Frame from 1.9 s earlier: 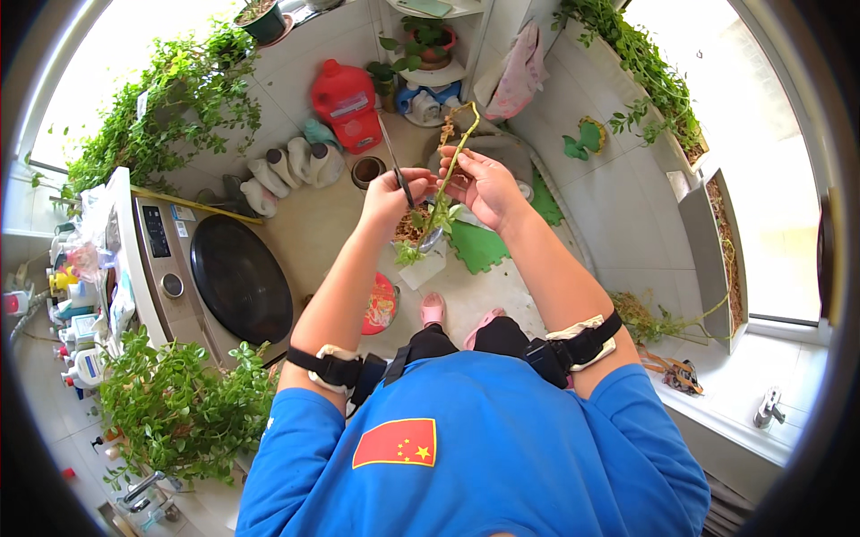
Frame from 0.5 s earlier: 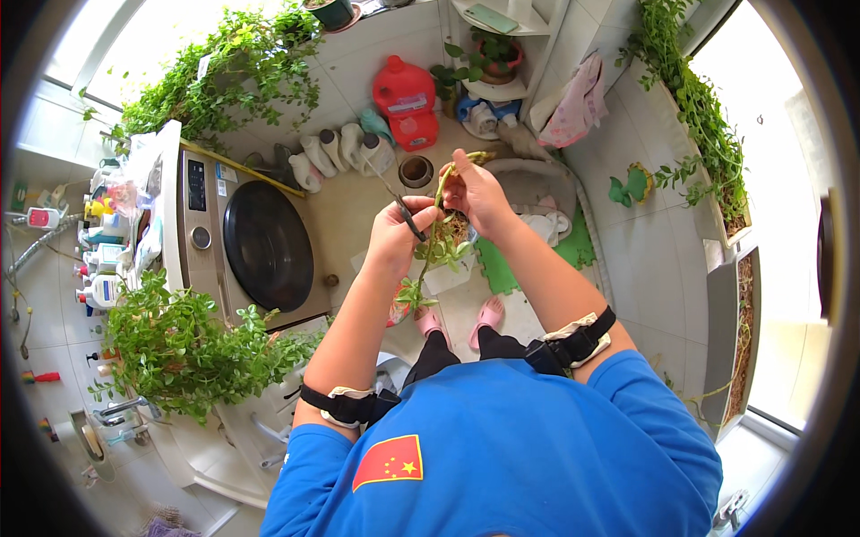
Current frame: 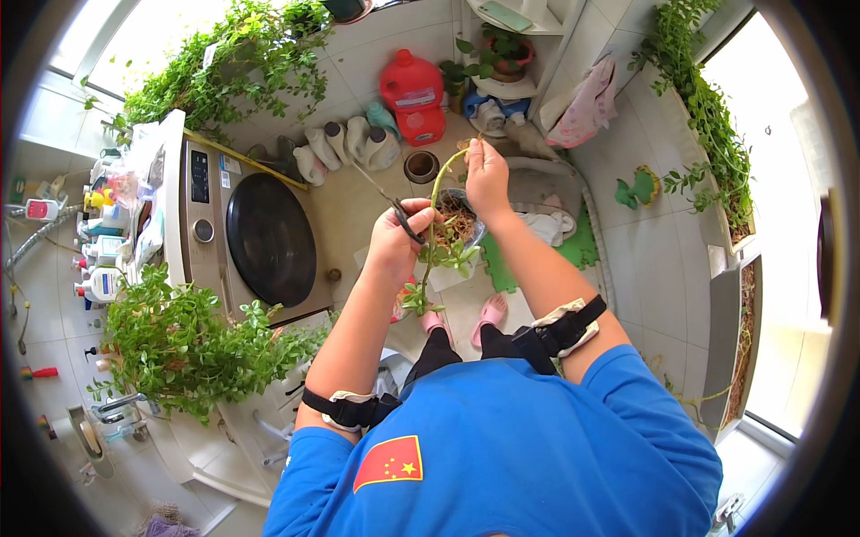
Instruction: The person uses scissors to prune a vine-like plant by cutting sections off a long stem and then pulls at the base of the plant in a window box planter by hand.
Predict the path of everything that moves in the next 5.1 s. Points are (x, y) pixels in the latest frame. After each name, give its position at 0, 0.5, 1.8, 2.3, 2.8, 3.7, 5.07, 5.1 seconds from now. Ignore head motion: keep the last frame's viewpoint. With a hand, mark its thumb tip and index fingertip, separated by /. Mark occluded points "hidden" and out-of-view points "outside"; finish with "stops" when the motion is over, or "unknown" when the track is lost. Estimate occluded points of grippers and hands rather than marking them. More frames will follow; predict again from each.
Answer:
black-handled scissors: (391, 200) (381, 206) (383, 210) (377, 201) (403, 218) (403, 243) (442, 204) (443, 203)
long leafy vine stem: (433, 215) (417, 213) (423, 214) (415, 211) (438, 211) (437, 219) (525, 177) (525, 178)
left hand: (427, 212)/(428, 205) (414, 212)/(416, 205) (418, 218)/(418, 210) (410, 210)/(413, 202) (428, 225)/(428, 218) (434, 250)/(428, 243) (459, 227)/(462, 235) (460, 227)/(463, 234)
right hand: (474, 141)/(469, 160) (448, 172)/(437, 171) (460, 164)/(463, 180) (462, 192)/(469, 201) (466, 146)/(449, 149) (451, 167)/(438, 159) (534, 189)/(513, 175) (536, 190)/(514, 177)

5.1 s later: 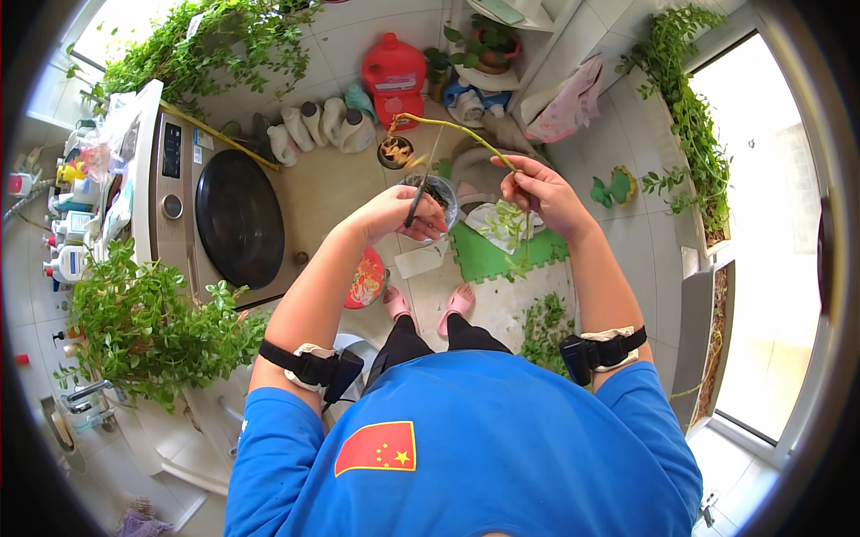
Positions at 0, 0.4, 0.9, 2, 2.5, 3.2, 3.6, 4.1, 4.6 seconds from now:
black-handled scissors: (422, 184) (430, 188) (441, 192) (452, 193) (456, 204) (437, 204) (426, 173) (401, 164) (394, 154)
long leafy vine stem: (508, 164) (511, 172) (512, 177) (512, 180) (506, 191) (498, 199) (467, 185) (441, 180) (434, 182)
left hand: (438, 209)/(440, 217) (441, 213)/(446, 219) (455, 215)/(456, 219) (464, 213)/(467, 222) (465, 225)/(470, 233) (457, 220)/(456, 218) (461, 201)/(455, 192) (441, 182)/(438, 176) (430, 171)/(435, 164)
right hand: (518, 177)/(497, 162) (522, 183)/(499, 169) (521, 186)/(500, 172) (519, 187)/(499, 175) (511, 198)/(496, 189) (491, 195)/(476, 188) (473, 144)/(460, 137) (467, 118)/(460, 123) (461, 127)/(444, 133)

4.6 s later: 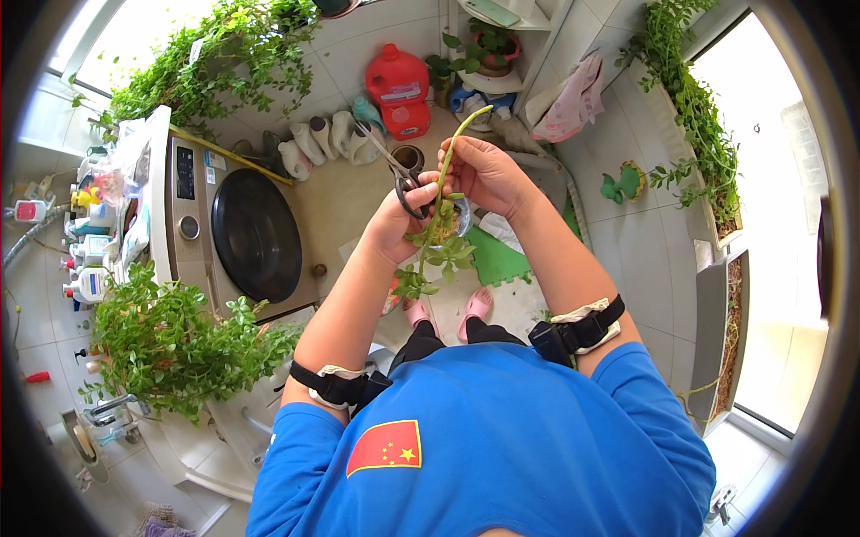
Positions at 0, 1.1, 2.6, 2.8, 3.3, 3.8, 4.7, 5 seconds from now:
black-handled scissors: (398, 170) (382, 174) (402, 156) (406, 154) (417, 157) (402, 149) (423, 155) (424, 155)
left hand: (432, 185)/(438, 177) (420, 186)/(419, 179) (439, 184)/(432, 169) (440, 186)/(434, 168) (436, 188)/(426, 173) (439, 184)/(433, 166) stops
right hand: (461, 140)/(444, 147) (443, 159)/(447, 164) (453, 157)/(442, 164) stops

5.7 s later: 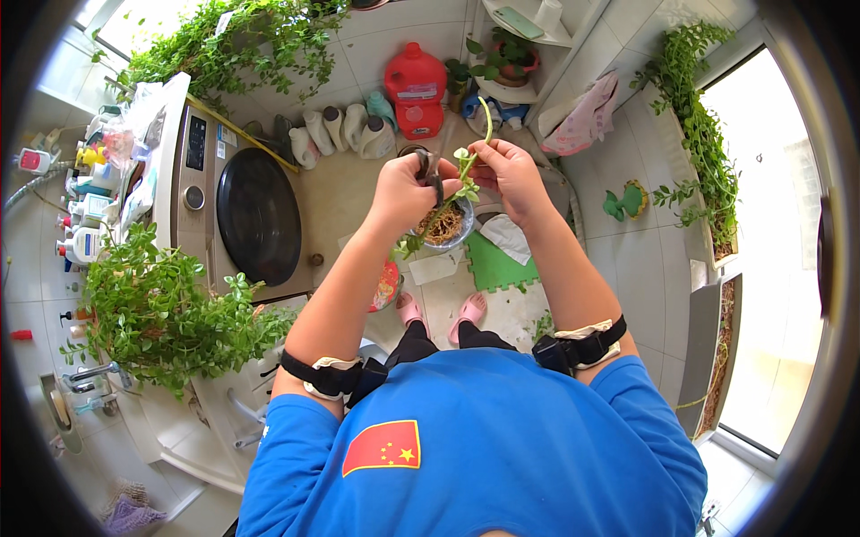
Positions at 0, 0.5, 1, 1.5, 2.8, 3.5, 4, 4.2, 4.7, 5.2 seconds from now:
black-handled scissors: (434, 161) (430, 157) (444, 168) (434, 181) (411, 166) (405, 158) (415, 157) (452, 162) stops
long leafy vine stem: (465, 172) (465, 171) (466, 167) (473, 168) (474, 166) (478, 164) (489, 160) (491, 157) (489, 161) (478, 169)
left hand: (456, 186)/(451, 175) (452, 183)/(441, 174) (452, 180)/(444, 168) (452, 189)/(443, 180) (438, 183)/(434, 180) (429, 176)/(424, 174) (432, 164)/(426, 164) (461, 177)/(460, 165) (459, 183)/(461, 172) (467, 194)/(464, 176)
right hand: (480, 144)/(471, 151) (472, 148)/(474, 157) (470, 142)/(475, 155) (485, 138)/(488, 155) (500, 136)/(504, 155) (501, 143)/(503, 159) (512, 136)/(509, 143) (506, 135)/(501, 142) (502, 136)/(499, 146) (493, 134)/(494, 148)

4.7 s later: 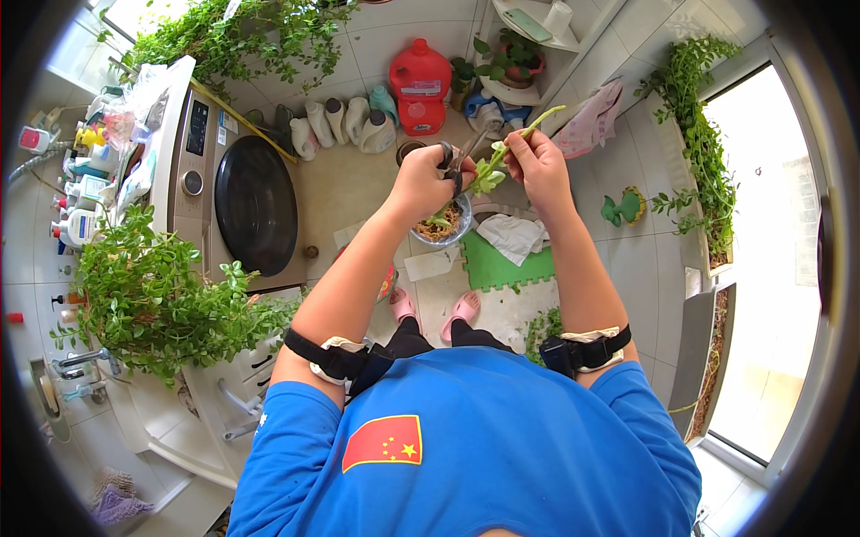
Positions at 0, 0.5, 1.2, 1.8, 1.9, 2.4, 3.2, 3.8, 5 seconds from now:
black-handled scissors: (460, 157) (460, 160) (443, 167) (446, 169) (452, 171) (446, 162) (440, 133) (409, 135) (402, 138)
long leafy vine stem: (497, 158) (485, 165) (482, 170) (488, 167) (485, 170) (485, 170) (460, 141) (439, 142) (436, 145)
left hand: (466, 178)/(468, 168) (473, 190)/(471, 172) (465, 181)/(462, 172) (465, 180)/(465, 170) (469, 183)/(467, 172) (468, 182)/(466, 175) (463, 153)/(457, 148) (446, 141)/(446, 144) (441, 147)/(439, 149)
right hand: (511, 134)/(507, 144) (502, 132)/(502, 145) (508, 138)/(506, 151) (518, 137)/(512, 149) (517, 138)/(510, 148) (511, 137)/(505, 148) (481, 125)/(481, 130) (472, 172)/(472, 165) (476, 166)/(478, 162)

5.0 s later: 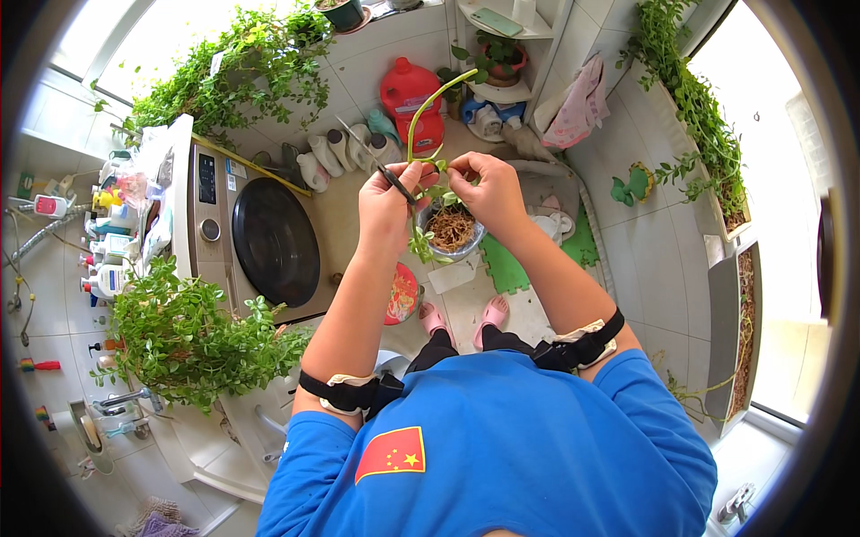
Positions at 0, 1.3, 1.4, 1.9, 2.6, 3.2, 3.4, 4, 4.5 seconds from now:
black-handled scissors: (378, 164) (359, 182) (359, 183) (383, 178) (352, 176) (350, 186) (345, 185) (318, 178) (315, 180)
long leafy vine stem: (411, 164) (388, 179) (388, 179) (393, 179) (385, 179) (382, 188) (377, 187) (352, 192) (346, 193)
left hand: (415, 165)/(415, 167) (391, 179)/(394, 181) (392, 179)/(395, 181) (395, 184)/(392, 184) (389, 181)/(390, 182) (380, 196)/(385, 196) (374, 195)/(381, 194) (344, 198)/(354, 198) (339, 199)/(359, 203)
right hand: (454, 176)/(455, 172) (435, 162)/(426, 145) (428, 161)/(419, 147) (398, 180)/(412, 173) (451, 169)/(435, 164) (390, 161)/(382, 163) (384, 162)/(383, 162) (392, 180)/(377, 170) (375, 205)/(374, 201)

